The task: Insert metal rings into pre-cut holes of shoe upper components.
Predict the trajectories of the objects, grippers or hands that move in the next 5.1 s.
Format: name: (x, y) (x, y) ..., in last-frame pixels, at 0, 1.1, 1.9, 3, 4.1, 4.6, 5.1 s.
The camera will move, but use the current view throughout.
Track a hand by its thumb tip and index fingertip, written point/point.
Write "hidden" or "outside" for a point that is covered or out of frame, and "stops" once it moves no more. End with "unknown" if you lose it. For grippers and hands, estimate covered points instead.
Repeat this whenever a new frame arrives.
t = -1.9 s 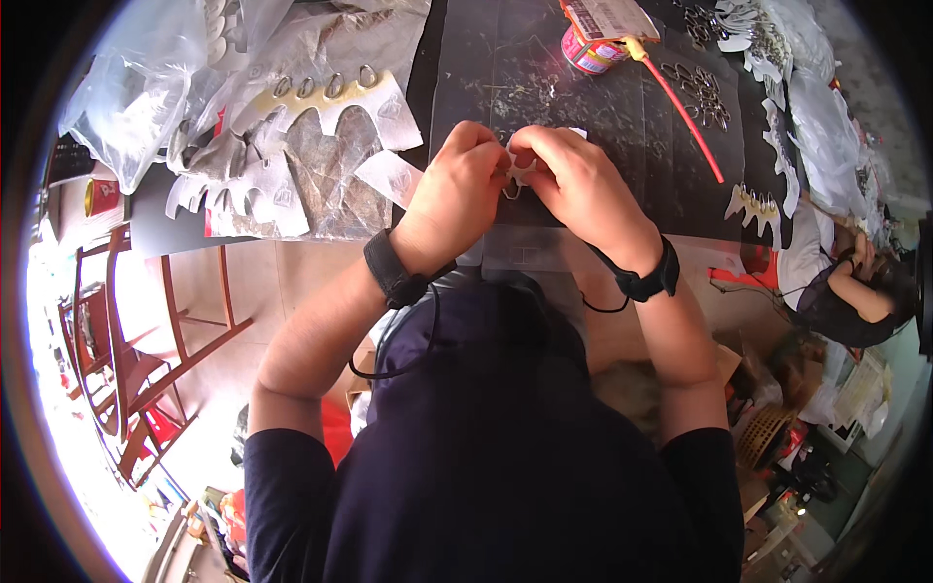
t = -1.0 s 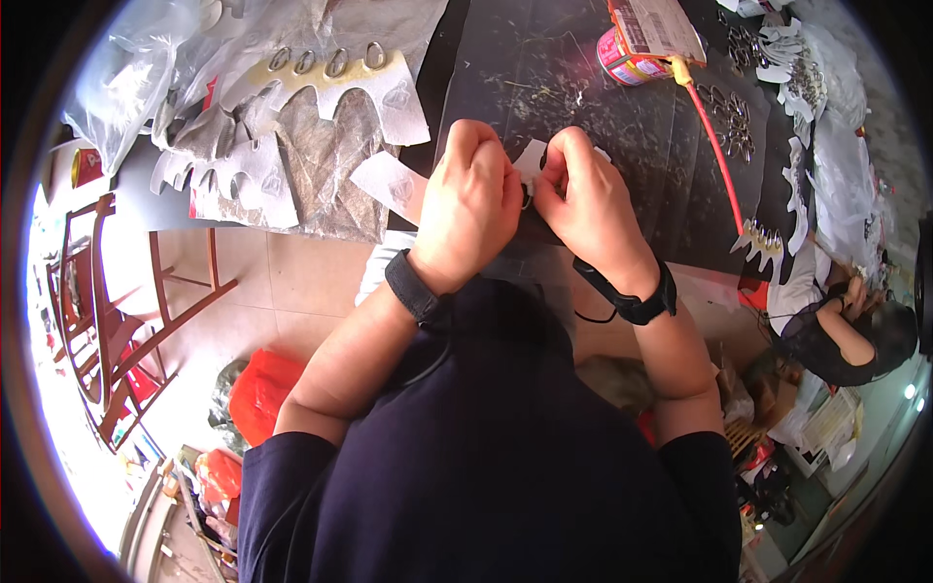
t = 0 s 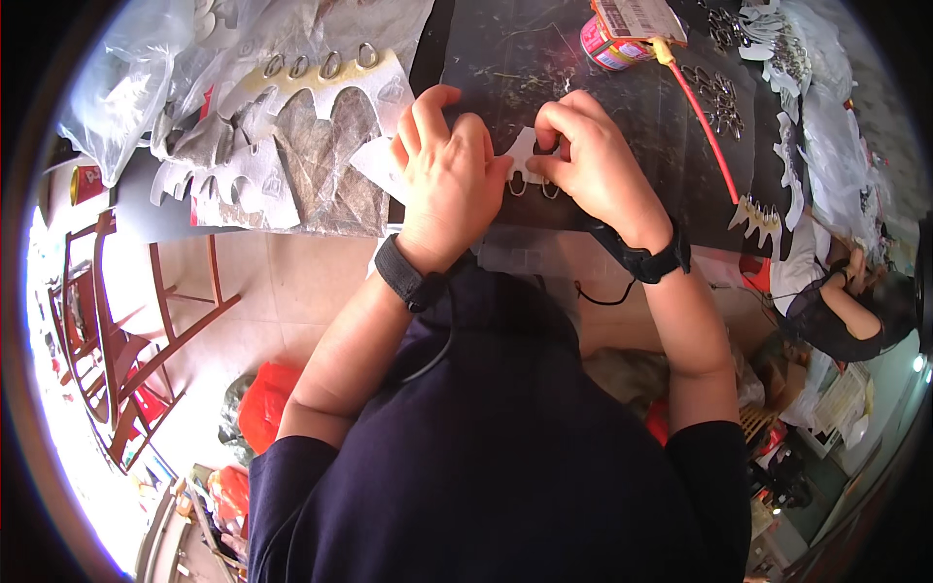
white scalloped shoe upper strip with metal rings: (519, 156) (522, 161) (520, 163) (516, 157) (512, 179) (491, 169) (502, 201)
left hand: (497, 160)/(483, 152) (498, 163)/(512, 154) (498, 163)/(512, 155) (493, 162)/(493, 149) (508, 184)/(511, 133) (485, 170)/(457, 129) (488, 167)/(478, 128)
right hand: (538, 165)/(552, 143) (537, 170)/(533, 151) (540, 168)/(538, 152) (535, 166)/(540, 150) (543, 171)/(514, 95) (609, 103)/(599, 28) (512, 183)/(502, 133)

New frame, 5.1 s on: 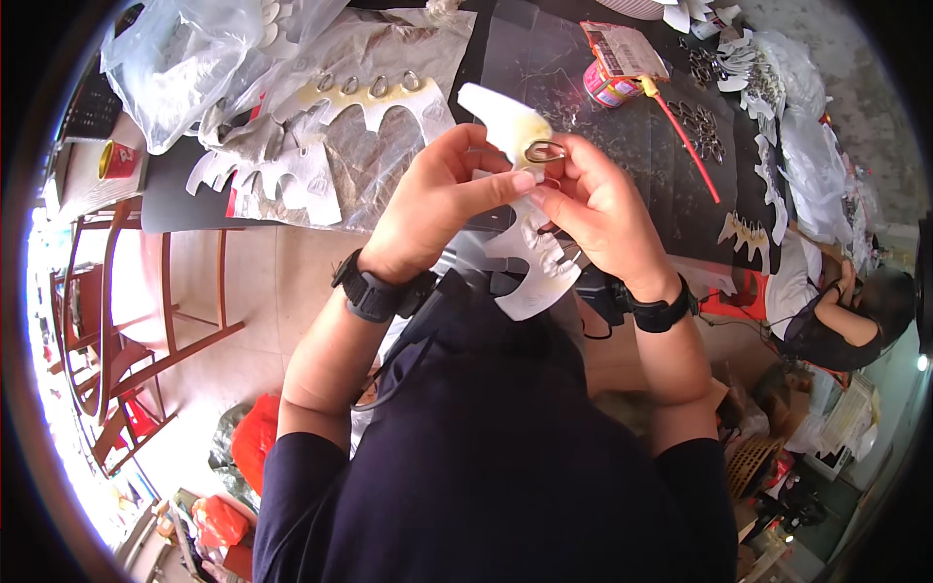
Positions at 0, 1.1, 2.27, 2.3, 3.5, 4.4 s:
white scalloped shoe upper strip with metal rings: (526, 204) (521, 201) (520, 190) (519, 190) (511, 175) (521, 198)
left hand: (517, 172)/(506, 146) (504, 190)/(505, 174) (506, 181)/(494, 155) (508, 184)/(495, 155) (499, 149)/(503, 139) (506, 174)/(509, 171)
right hand: (535, 188)/(526, 150) (546, 192)/(536, 143) (574, 197)/(560, 154) (574, 197)/(560, 155) (547, 161)/(550, 115) (527, 181)/(534, 142)

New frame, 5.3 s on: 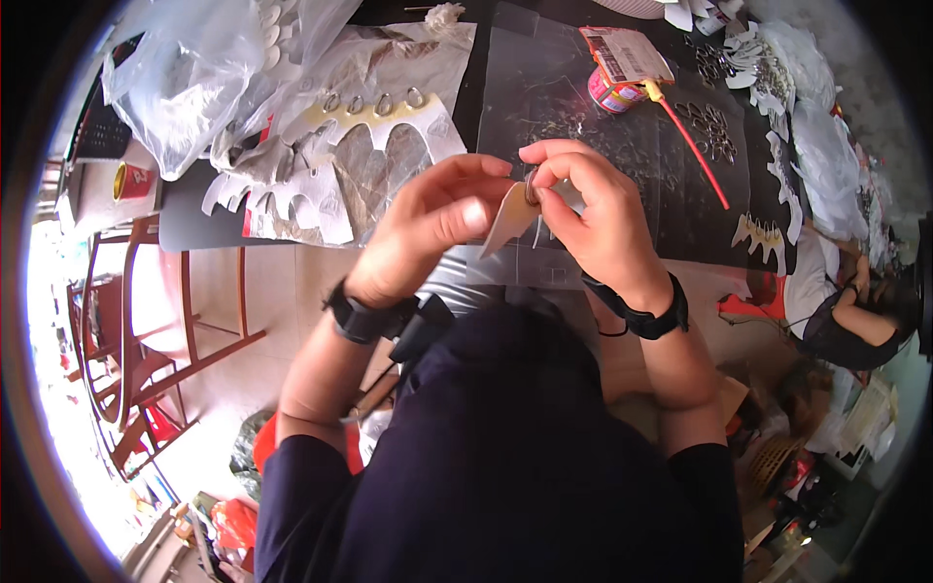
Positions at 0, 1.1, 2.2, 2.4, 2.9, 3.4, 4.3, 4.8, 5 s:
white scalloped shoe upper strip with metal rings: (516, 211) (534, 172) (544, 173) (526, 164) (520, 161) (538, 171) (548, 171) (555, 176) (557, 195)
left hand: (496, 214)/(505, 167) (534, 198)/(531, 189) (542, 189)/(542, 187) (532, 192)/(529, 186) (526, 196)/(520, 183) (524, 194)/(518, 184) (515, 201)/(505, 192) (525, 205)/(516, 196) (520, 212)/(517, 202)
right hand: (543, 191)/(549, 182) (558, 186)/(559, 180) (560, 199)/(565, 195) (567, 194)/(575, 190) (535, 193)/(546, 188) (548, 201)/(555, 197) (540, 196)/(552, 194) (550, 201)/(562, 188) (558, 199)/(561, 169)

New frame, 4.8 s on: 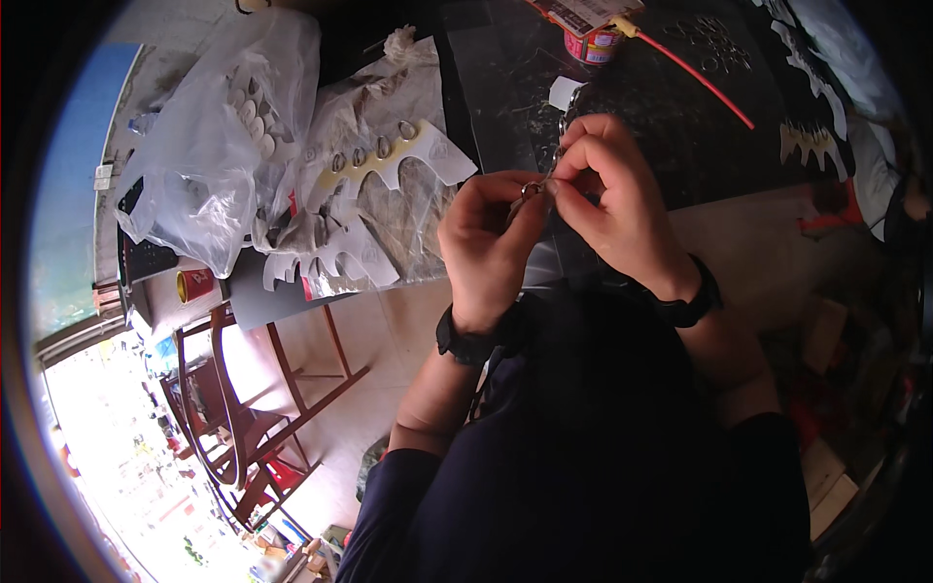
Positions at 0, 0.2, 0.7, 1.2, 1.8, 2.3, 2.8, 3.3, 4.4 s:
white scalloped shoe upper strip with metal rings: (555, 160) (564, 178) (554, 173) (592, 198) (595, 195) (594, 194) (596, 193) (585, 193) (599, 202)
left hand: (536, 199)/(523, 194) (535, 207)/(529, 199) (518, 158)/(503, 145) (566, 171)/(558, 169) (563, 153)/(557, 153) (560, 153)/(558, 141) (571, 158)/(567, 149) (555, 153)/(550, 154) (546, 164)/(540, 156)
right hand: (562, 186)/(565, 171) (567, 182)/(553, 154) (563, 176)/(570, 174) (594, 158)/(598, 163) (592, 154)/(598, 160) (591, 154)/(593, 159) (593, 155)/(595, 160) (590, 159)/(591, 164) (598, 169)/(596, 170)

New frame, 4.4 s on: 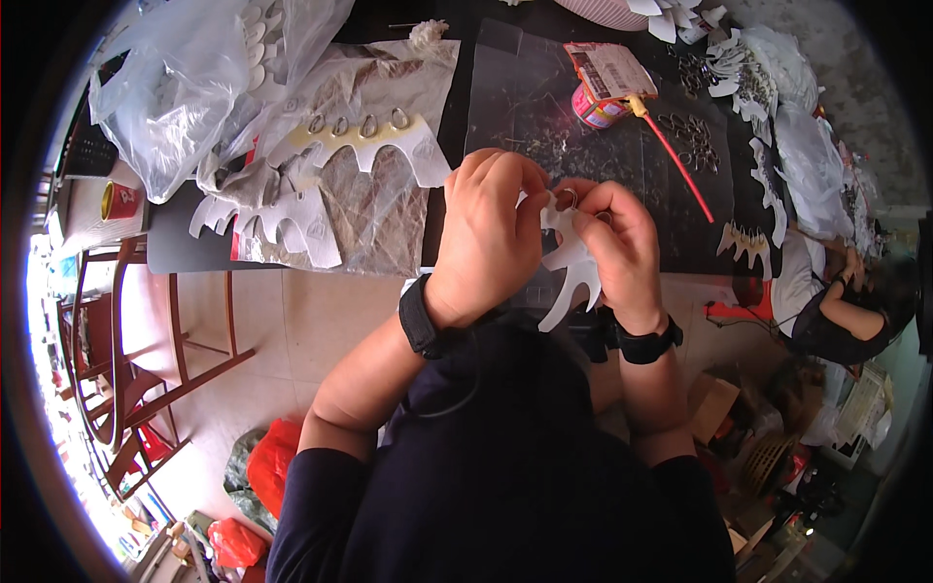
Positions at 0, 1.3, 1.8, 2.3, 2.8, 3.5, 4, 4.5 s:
white scalloped shoe upper strip with metal rings: (569, 245) (554, 261) (549, 261) (549, 266) (551, 262) (539, 233) (498, 216) (495, 226)
left hand: (530, 197)/(531, 188) (522, 230)/(494, 199) (522, 232)/(495, 206) (515, 237)/(500, 214) (513, 228)/(494, 202) (540, 226)/(526, 204) (508, 203)/(532, 173) (528, 225)/(526, 208)
right hand: (575, 216)/(574, 216) (559, 238)/(563, 243) (555, 242)/(562, 243) (553, 247)/(558, 248) (560, 243)/(559, 243) (548, 205)/(544, 204) (582, 237)/(596, 222) (554, 210)/(555, 200)

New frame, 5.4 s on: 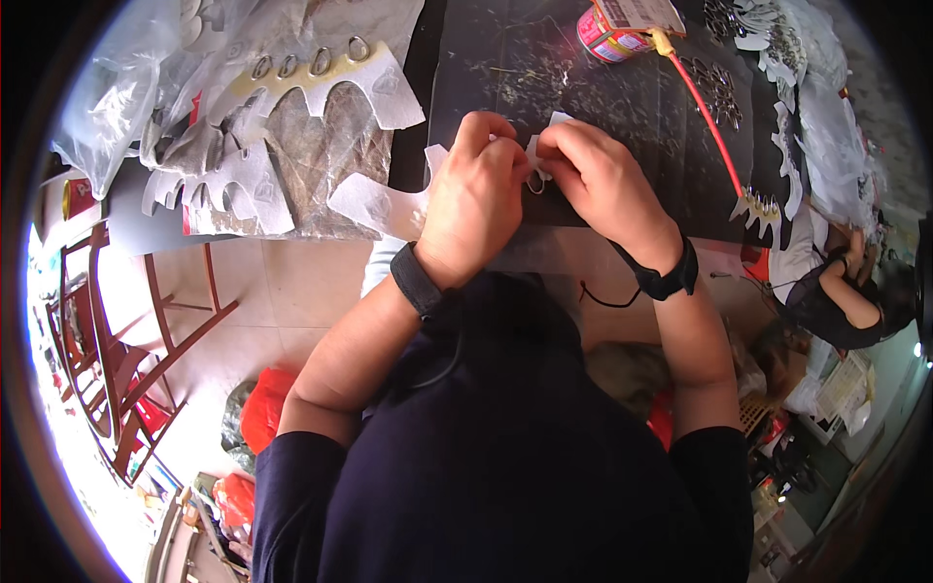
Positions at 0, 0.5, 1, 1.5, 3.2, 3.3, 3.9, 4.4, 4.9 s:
left hand: (522, 170)/(520, 163) (516, 168)/(514, 161) (513, 167)/(510, 160) (512, 166)/(511, 161) (510, 160)/(501, 155) (508, 160)/(499, 155) (505, 165)/(524, 156) (510, 163)/(521, 153) (511, 160)/(522, 145)
right hand: (551, 160)/(550, 153) (549, 164)/(545, 150) (545, 157)/(542, 143) (556, 166)/(547, 135) (550, 159)/(563, 140) (551, 155)/(560, 135) (545, 159)/(538, 154) (549, 159)/(541, 150) (547, 156)/(541, 147)

